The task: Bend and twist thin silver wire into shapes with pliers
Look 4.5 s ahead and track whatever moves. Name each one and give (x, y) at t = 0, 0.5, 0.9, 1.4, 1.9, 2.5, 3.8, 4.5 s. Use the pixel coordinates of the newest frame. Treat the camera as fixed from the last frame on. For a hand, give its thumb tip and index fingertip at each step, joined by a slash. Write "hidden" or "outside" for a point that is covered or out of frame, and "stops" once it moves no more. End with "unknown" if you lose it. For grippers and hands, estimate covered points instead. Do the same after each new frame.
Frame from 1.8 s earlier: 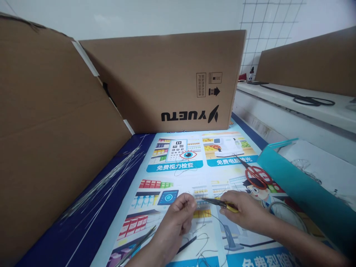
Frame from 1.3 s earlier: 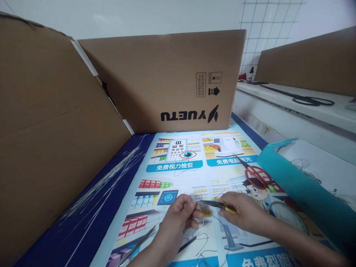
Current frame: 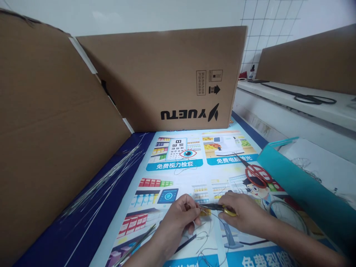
yellow-handled needle-nose pliers: (220, 208) (219, 209) (220, 211) (220, 210) (220, 210) (221, 209) (221, 205) (225, 222)
thin bent silver wire piece: (199, 212) (198, 213) (198, 214) (199, 214) (199, 214) (199, 213) (199, 208) (188, 200)
left hand: (202, 207)/(195, 210) (203, 209)/(195, 210) (201, 211)/(194, 210) (201, 210)/(194, 210) (201, 208)/(193, 210) (202, 211)/(195, 209) (196, 198)/(195, 206) (186, 191)/(187, 197)
right hand: (223, 214)/(223, 211) (222, 216)/(222, 213) (224, 222)/(223, 213) (223, 216)/(222, 212) (223, 216)/(226, 215) (224, 217)/(221, 210) (224, 212)/(224, 210) (230, 228)/(228, 222)

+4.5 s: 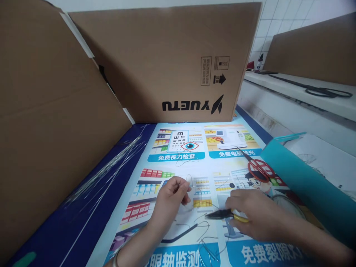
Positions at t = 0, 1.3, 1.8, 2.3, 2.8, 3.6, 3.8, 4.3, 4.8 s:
yellow-handled needle-nose pliers: (226, 214) (226, 216) (222, 211) (225, 203) (226, 201) (225, 194) stops
thin bent silver wire piece: (190, 191) (185, 186) (186, 186) (189, 187) (193, 191) (202, 204) (203, 205) stops
left hand: (188, 183)/(189, 188) (181, 178)/(181, 181) (182, 178)/(183, 183) (185, 179)/(186, 187) (191, 183)/(191, 191) (203, 193)/(200, 202) (202, 193)/(199, 202) (199, 192)/(198, 202) (203, 195)/(202, 201)
right hand: (232, 220)/(230, 214) (234, 218)/(231, 213) (230, 212)/(228, 211) (238, 203)/(235, 204) (233, 203)/(231, 201) (232, 197)/(229, 193) (232, 198)/(229, 192) (231, 199)/(228, 193) (230, 200)/(228, 195)

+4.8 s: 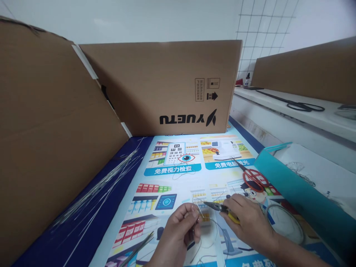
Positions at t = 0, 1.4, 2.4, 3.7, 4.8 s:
left hand: (199, 208)/(198, 215) (195, 206)/(196, 217) (196, 207)/(195, 216) (195, 204)/(194, 213) (198, 207)/(192, 211)
right hand: (226, 212)/(224, 207) (226, 212)/(224, 208) (227, 214)/(225, 212) (233, 210)/(227, 207) (237, 208)/(231, 205)

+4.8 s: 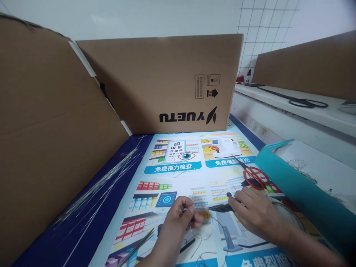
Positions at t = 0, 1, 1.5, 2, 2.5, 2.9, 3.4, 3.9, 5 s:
yellow-handled needle-nose pliers: (226, 208) (227, 204) (224, 209) (224, 220) (225, 223) (224, 225) stops
thin bent silver wire piece: (201, 216) (207, 222) (205, 220) (205, 231) (206, 234) stops
left hand: (197, 204)/(192, 208) (207, 220)/(203, 223) (209, 224)/(205, 227) (208, 230)/(205, 230) (207, 233)/(206, 232) (206, 235)/(207, 232) stops
right hand: (237, 205)/(231, 202) (234, 205)/(230, 201) (230, 213)/(227, 207) (230, 224)/(226, 219) (232, 223)/(228, 222) (233, 227)/(232, 225) (233, 232)/(233, 226) stops

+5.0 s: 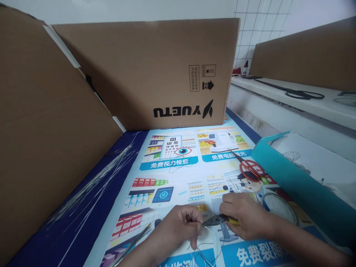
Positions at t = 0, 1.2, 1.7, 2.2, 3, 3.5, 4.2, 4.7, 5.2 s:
yellow-handled needle-nose pliers: (221, 219) (214, 215) (213, 215) (216, 214) (221, 200) (223, 207) (222, 207) (221, 207) (220, 208)
thin bent silver wire piece: (202, 228) (194, 219) (194, 219) (195, 220) (204, 226) (203, 222) (198, 216) (197, 215) (198, 212)
left hand: (203, 229)/(203, 227) (197, 200)/(194, 208) (197, 201)/(194, 209) (197, 201)/(195, 209) (204, 218)/(202, 221) (203, 217)/(200, 221) (196, 201)/(193, 207) (197, 203)/(193, 208) (196, 202)/(191, 209)
right hand: (227, 223)/(227, 219) (212, 232)/(214, 214) (213, 230)/(213, 213) (215, 231)/(218, 214) (222, 212)/(220, 200) (227, 216)/(223, 205) (224, 214)/(227, 210) (224, 216)/(225, 210) (222, 216)/(225, 213)

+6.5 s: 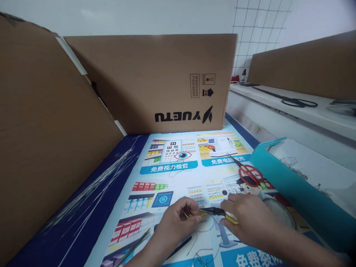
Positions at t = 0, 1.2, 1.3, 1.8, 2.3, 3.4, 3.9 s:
left hand: (200, 218)/(197, 212) (205, 214)/(202, 218) (206, 215)/(200, 220) (204, 217)/(198, 220) (205, 215)/(206, 216) (199, 215)/(196, 223) (194, 211)/(194, 215)
right hand: (224, 219)/(225, 214) (225, 222)/(229, 217) (225, 220)/(228, 216) (225, 222)/(228, 218) (225, 222)/(228, 217) (222, 226)/(225, 221) (218, 219)/(223, 215)

